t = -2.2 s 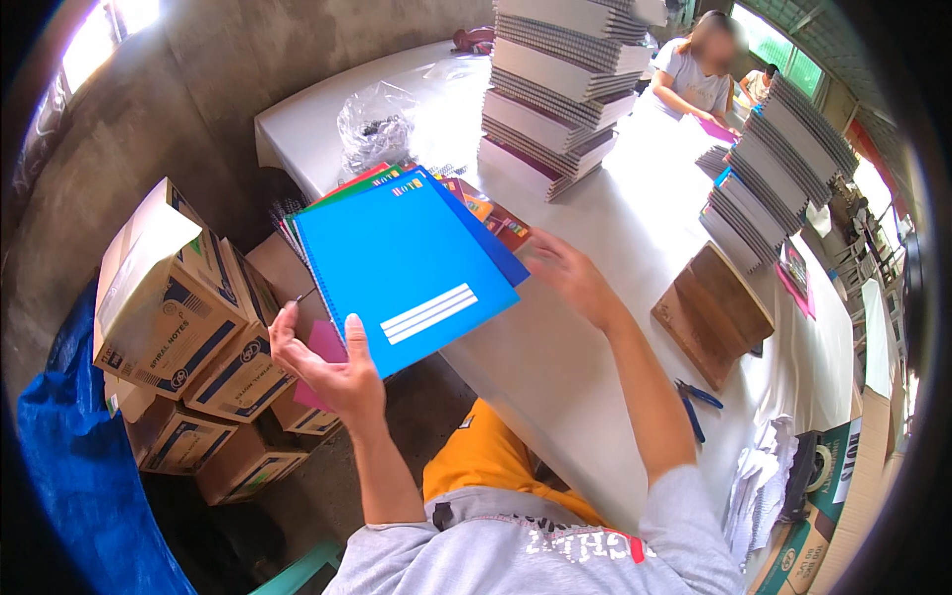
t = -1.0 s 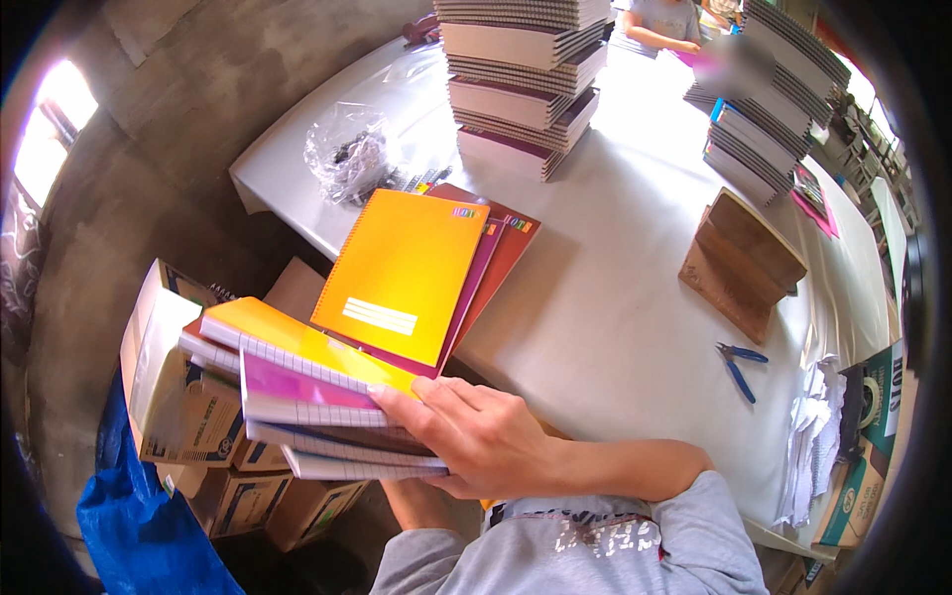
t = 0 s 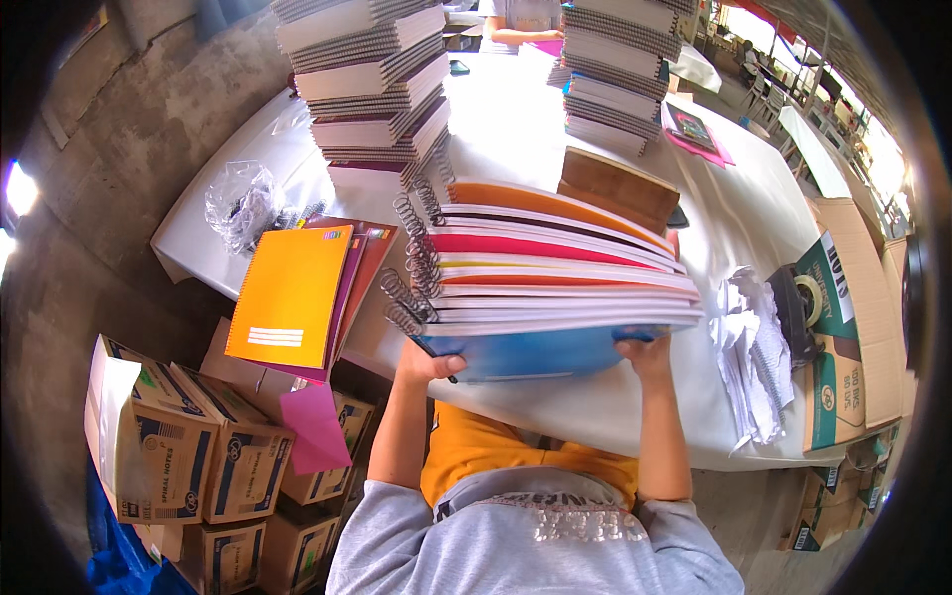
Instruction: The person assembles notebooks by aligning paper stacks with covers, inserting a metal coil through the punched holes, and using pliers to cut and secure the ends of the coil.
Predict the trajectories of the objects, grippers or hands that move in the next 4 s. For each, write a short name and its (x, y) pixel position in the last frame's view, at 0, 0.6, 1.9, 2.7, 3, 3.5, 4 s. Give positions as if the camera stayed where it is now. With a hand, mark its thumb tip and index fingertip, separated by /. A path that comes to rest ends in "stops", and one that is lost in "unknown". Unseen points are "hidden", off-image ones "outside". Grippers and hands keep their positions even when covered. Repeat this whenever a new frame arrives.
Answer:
stack of spiral notebooks: (547, 283) (542, 279) (406, 266) (476, 353) (471, 352) (467, 357) (464, 358)
blue-handled pliers: hidden hidden (618, 298) (606, 321) (599, 322) (604, 316) (590, 322)
light blue spiral notebook: (543, 353) (542, 328) hidden hidden hidden hidden hidden
left hand: (446, 363)/(447, 295) (477, 346)/(480, 306) (328, 336)/(296, 323) (432, 424)/(396, 409) (428, 425)/(398, 409) (424, 428)/(389, 409) (422, 432)/(389, 410)
right hand: (609, 340)/(638, 286) (580, 342)/(610, 280) (612, 323)/(631, 279) (617, 339)/(616, 312) (610, 339)/(609, 315) (613, 333)/(615, 306) (603, 338)/(602, 319)

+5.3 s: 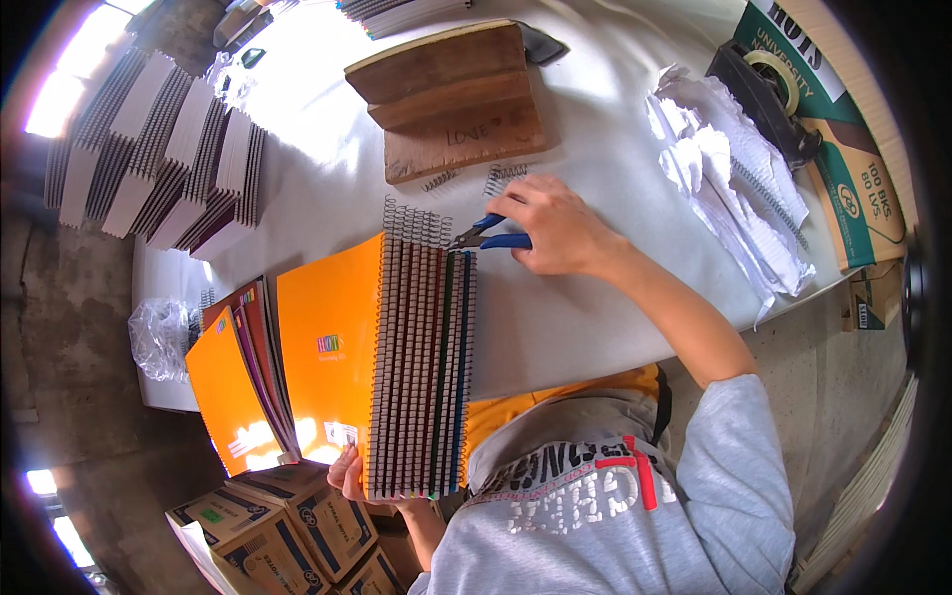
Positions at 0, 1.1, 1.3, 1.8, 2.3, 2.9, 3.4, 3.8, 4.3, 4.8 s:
blue-handled pliers: (486, 235) (477, 230) (474, 236) (476, 236) (470, 238) (463, 233) (460, 216) (453, 233) (444, 225) (446, 206)
right hand: (518, 241)/(497, 212) (505, 236)/(487, 207) (503, 242)/(484, 215) (499, 235)/(485, 212) (499, 246)/(483, 222) (483, 240)/(471, 214) (485, 227)/(467, 196) (482, 236)/(464, 211) (473, 230)/(452, 203) (469, 216)/(455, 184)

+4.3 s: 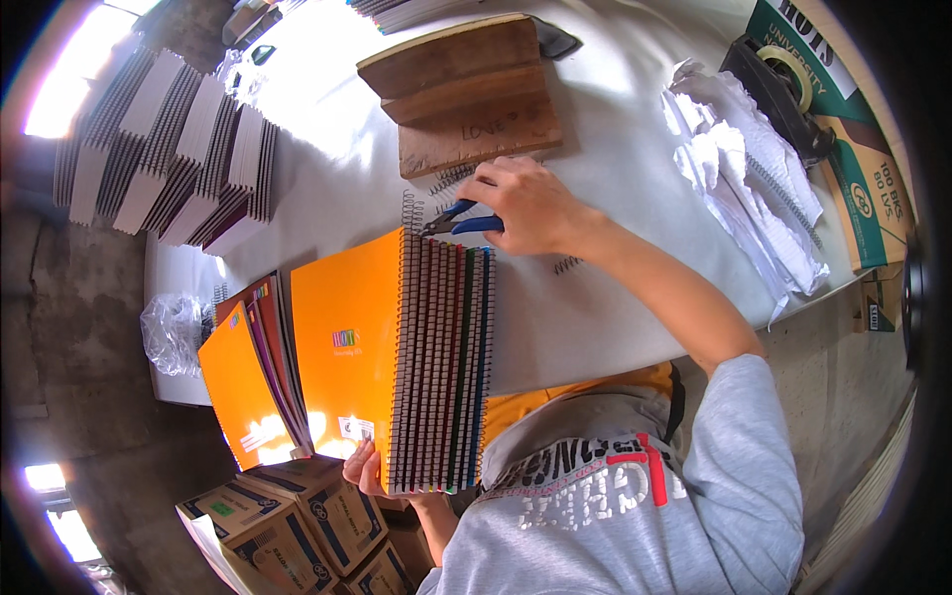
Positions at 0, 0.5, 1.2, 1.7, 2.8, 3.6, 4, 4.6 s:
stack of spiral notebooks: (412, 357) (413, 357) (415, 358) (358, 418) (422, 382) stops
blue-handled pliers: (460, 220) (462, 201) (489, 173) (492, 283) (578, 234) (539, 269) (554, 319) (508, 340)
left hand: (415, 462)/(376, 456) (415, 456)/(377, 457) (412, 462)/(373, 455) (286, 468)/(276, 453) (287, 382)/(295, 354) (284, 374)/(291, 344) (283, 371)/(288, 341) (281, 371)/(285, 338)
right hand: (489, 225)/(467, 197) (485, 211)/(470, 179) (503, 185)/(492, 158) (485, 383)/(453, 264) (585, 203)/(514, 198) (579, 222)/(476, 210) (600, 298)/(588, 247) (545, 290)/(435, 306)

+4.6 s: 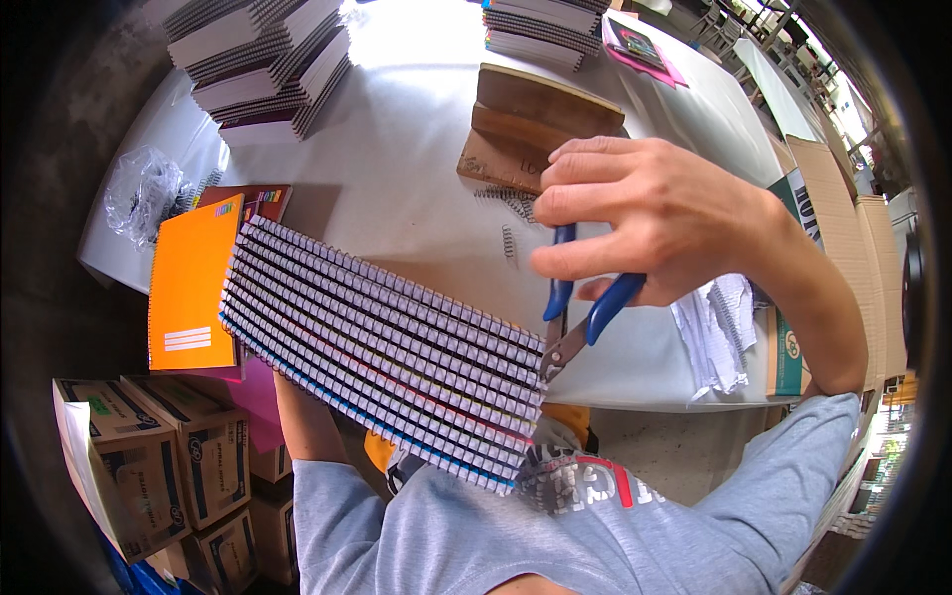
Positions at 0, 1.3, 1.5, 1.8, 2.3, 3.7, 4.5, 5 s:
stack of spiral notebooks: (382, 357) (397, 330) (397, 329) (398, 334) (402, 328) (412, 300) (410, 288) (410, 286)
blue-handled pliers: (577, 309) (597, 309) (583, 325) (599, 347) (587, 353) (604, 372) (580, 401) (606, 385)
left hand: (250, 281)/(264, 252) (252, 274)/(266, 240) (253, 272)/(267, 238) (253, 270)/(267, 235) (254, 266)/(267, 228) (256, 256)/(271, 222) (271, 245)/(277, 209) (284, 249)/(286, 219)
right hand: (603, 289)/(554, 262) (664, 302)/(629, 266) (613, 295)/(559, 263) (646, 330)/(667, 311) (638, 325)/(634, 309) (657, 348)/(650, 328) (603, 358)/(542, 359) (681, 426)/(685, 377)

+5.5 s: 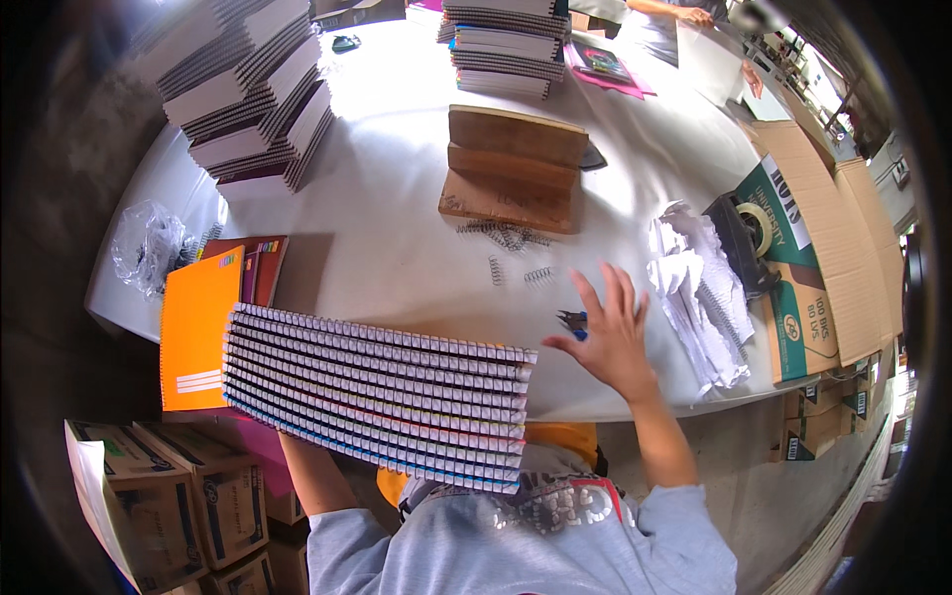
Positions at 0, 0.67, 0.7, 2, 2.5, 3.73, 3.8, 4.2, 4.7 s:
stack of spiral notebooks: (378, 396) (360, 335) (360, 337) (398, 314) (399, 335) hidden hidden hidden hidden
light blue spiral notebook: (423, 365) (430, 336) (429, 340) (488, 43) (322, 315) hidden hidden hidden (395, 404)
pink spiral notebook: hidden hidden hidden hidden hidden (357, 294) (353, 289) (348, 255) (243, 326)
dark blue spiral notebook: hidden hidden hidden hidden hidden (494, 392) (505, 392) (785, 161) (658, 221)
green spiral notebook: hidden hidden hidden hidden hidden hidden hidden (735, 21) (637, 7)
left hand: (268, 351)/(255, 332) (324, 427)/(317, 416) (324, 430)/(317, 418) (349, 365)/(322, 357) (332, 374)/(299, 365) (377, 274)/(350, 178) (360, 269)/(320, 186) (270, 234)/(271, 219) (209, 308)/(193, 281)
right hand: (549, 345)/(582, 270) (483, 273)/(478, 245) (489, 271)/(483, 245) outside (369, 279)/(336, 267) (498, 335)/(478, 330) (531, 329)/(514, 322) (779, 217)/(799, 207) (632, 230)/(612, 208)

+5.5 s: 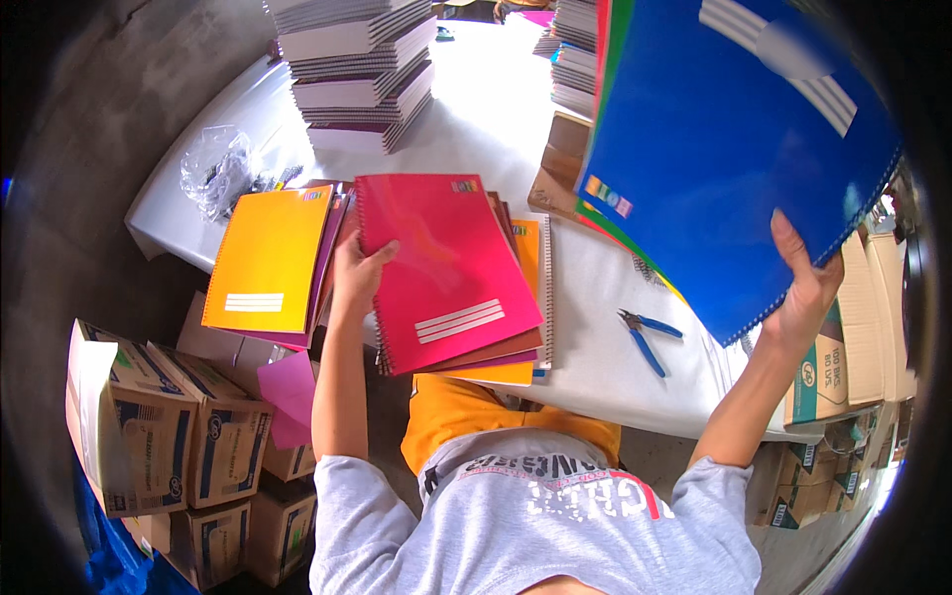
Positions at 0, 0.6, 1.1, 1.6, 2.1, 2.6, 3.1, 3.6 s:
pink spiral notebook: (443, 271) (243, 170) (384, 260) (417, 245) (347, 265) (463, 289) (414, 310) (414, 310)
dark blue spiral notebook: (729, 156) (584, 252) (722, 224) (775, 284) (622, 175) (713, 208) (549, 283) (549, 307)
green spiral notebook: (613, 59) (505, 236) (634, 196) (635, 179) (635, 164) (635, 151) (453, 305) (453, 305)
red spiral notebook: (601, 45) (493, 238) (617, 166) (574, 241) (528, 315) hidden hidden hidden
left hand: (397, 241)/(391, 223) (129, 189)/(107, 170) (332, 243)/(316, 215) (338, 228)/(332, 205) (287, 241)/(267, 206) (393, 243)/(371, 210) (397, 308)/(380, 299) (385, 309)/(377, 301)
right hand: (773, 220)/(794, 192) (621, 287)/(630, 267) (757, 265)/(734, 234) (751, 294)/(755, 266) (638, 215)/(616, 200) (751, 277)/(752, 258) (604, 280)/(617, 249) (544, 243)/(507, 236)

